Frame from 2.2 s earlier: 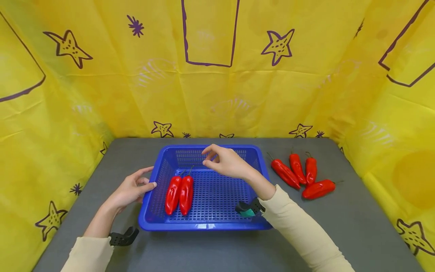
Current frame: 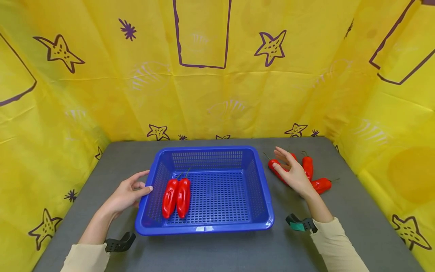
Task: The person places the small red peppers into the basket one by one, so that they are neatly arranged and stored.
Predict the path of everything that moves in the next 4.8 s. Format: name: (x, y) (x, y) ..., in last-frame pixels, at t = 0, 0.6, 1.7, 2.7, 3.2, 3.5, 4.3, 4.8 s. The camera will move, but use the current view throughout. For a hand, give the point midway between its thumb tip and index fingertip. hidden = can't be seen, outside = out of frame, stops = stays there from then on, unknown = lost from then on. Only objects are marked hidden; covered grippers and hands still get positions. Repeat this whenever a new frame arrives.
right hand: (273, 157) (279, 159) (279, 165) (279, 168) (278, 168) (279, 167) (279, 164) (280, 160)

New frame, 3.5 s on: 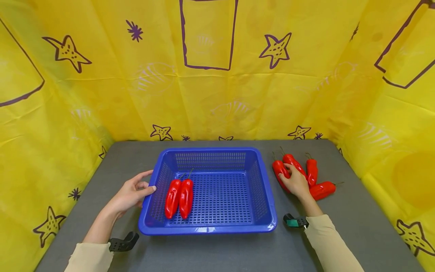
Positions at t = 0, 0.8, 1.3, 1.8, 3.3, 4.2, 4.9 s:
small red pepper: (282, 175) (281, 173) (282, 170) (283, 164) (265, 154) (248, 157) (232, 164)
right hand: (282, 170) (282, 166) (283, 162) (283, 156) (263, 143) (245, 145) (231, 153)

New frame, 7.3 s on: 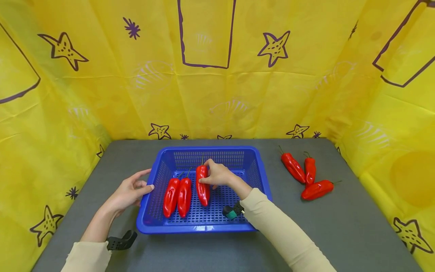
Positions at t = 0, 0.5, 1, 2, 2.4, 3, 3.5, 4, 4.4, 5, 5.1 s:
small red pepper: (203, 185) (201, 189) (200, 192) (197, 197) stops
right hand: (199, 175) (197, 179) (196, 183) (194, 188) (194, 187) (197, 178) (197, 171) (198, 166) (201, 162) (215, 151) (219, 149)

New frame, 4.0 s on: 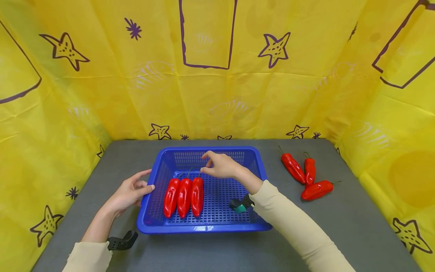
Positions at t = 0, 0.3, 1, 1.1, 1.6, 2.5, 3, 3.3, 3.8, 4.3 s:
right hand: (198, 166) (202, 162) (216, 151) (220, 149) (239, 144) (277, 146) (300, 152) (313, 159) (325, 169) (333, 179)

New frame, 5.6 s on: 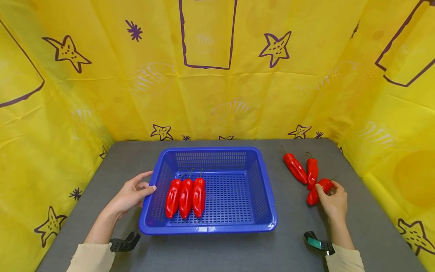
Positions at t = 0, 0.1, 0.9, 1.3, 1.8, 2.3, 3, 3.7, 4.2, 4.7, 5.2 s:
small red pepper: (319, 191) (319, 191) (322, 194) (323, 195) (323, 194) (323, 194) (327, 190) (317, 177) (307, 167) (299, 158) (284, 151)
right hand: (327, 185) (326, 185) (325, 186) (326, 186) (327, 187) (325, 187) (329, 182) (318, 168) (308, 157) (299, 146) (285, 138)

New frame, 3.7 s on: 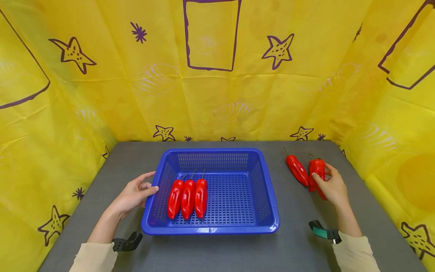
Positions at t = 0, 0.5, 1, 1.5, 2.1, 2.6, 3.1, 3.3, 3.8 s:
small red pepper: (319, 178) (310, 168) (301, 159) (287, 153) (267, 151) (253, 154) (241, 161) (236, 164) (230, 171)
right hand: (320, 170) (311, 159) (301, 148) (287, 140) (266, 139) (251, 142) (237, 149) (232, 152) (224, 160)

